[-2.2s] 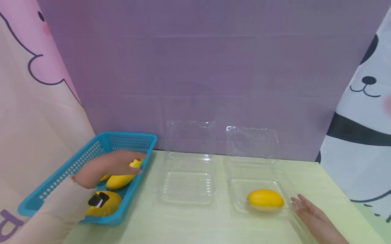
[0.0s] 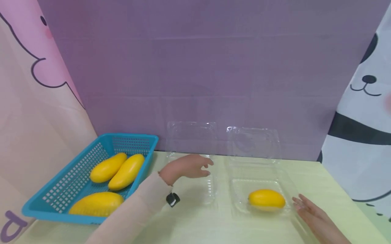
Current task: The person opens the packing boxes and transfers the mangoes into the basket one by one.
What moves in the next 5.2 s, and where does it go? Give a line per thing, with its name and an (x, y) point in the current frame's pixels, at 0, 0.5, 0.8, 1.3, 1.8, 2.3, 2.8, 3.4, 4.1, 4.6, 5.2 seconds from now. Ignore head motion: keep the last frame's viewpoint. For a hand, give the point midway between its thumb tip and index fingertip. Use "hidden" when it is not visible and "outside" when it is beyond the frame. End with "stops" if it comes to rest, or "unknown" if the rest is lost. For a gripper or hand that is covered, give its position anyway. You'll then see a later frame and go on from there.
left hand: (213, 169) (224, 171) (230, 173) (242, 176) (250, 181) (254, 184) unknown

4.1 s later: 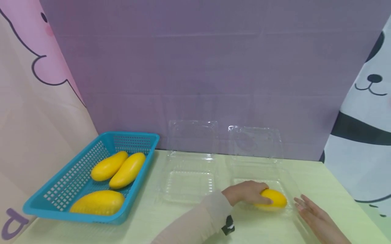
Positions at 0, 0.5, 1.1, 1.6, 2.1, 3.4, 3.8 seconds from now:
small yellow mango: (269, 199) (271, 199) (269, 197) (265, 186) (249, 172) (180, 160) (162, 159)
left hand: (271, 197) (273, 198) (271, 195) (264, 189) (248, 174) (181, 159) (165, 156)

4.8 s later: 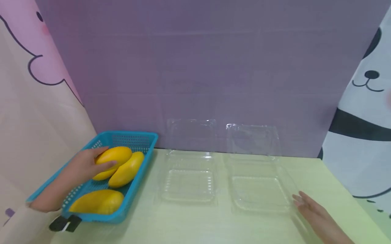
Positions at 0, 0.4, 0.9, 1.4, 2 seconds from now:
small yellow mango: hidden (99, 169) (90, 178) (93, 181) (96, 181)

